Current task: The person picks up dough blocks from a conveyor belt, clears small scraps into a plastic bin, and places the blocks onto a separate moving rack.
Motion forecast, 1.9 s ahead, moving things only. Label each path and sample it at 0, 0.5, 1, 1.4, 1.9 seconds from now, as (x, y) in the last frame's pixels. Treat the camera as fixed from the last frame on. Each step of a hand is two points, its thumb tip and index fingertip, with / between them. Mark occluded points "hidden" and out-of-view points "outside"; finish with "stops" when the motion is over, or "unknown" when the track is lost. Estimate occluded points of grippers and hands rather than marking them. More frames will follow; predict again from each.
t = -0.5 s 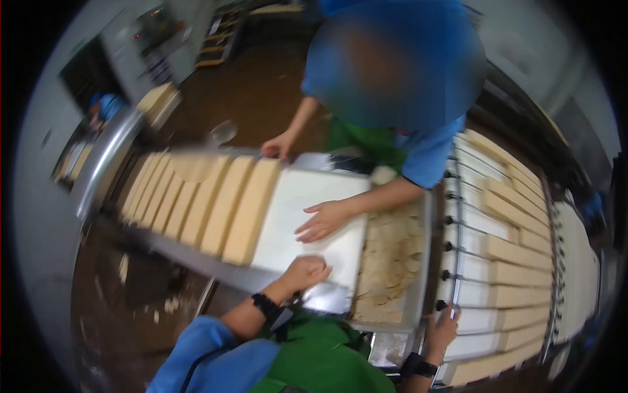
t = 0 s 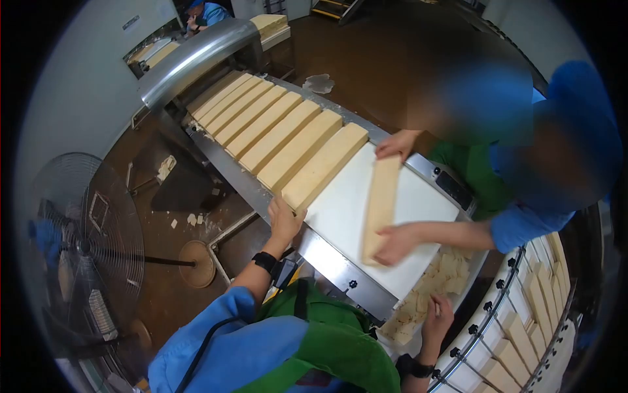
long pale yellow dough block: (326, 165) (331, 164) (329, 168) (395, 224) (459, 364)
left hand: (303, 211)/(279, 192) (306, 213)/(289, 189) (314, 213)/(295, 188) (349, 252)/(351, 223) (431, 348)/(461, 337)
right hand: (432, 302)/(438, 293) (362, 198)/(372, 184) (343, 137)/(360, 129) (424, 206)/(451, 214) (476, 378)/(474, 392)

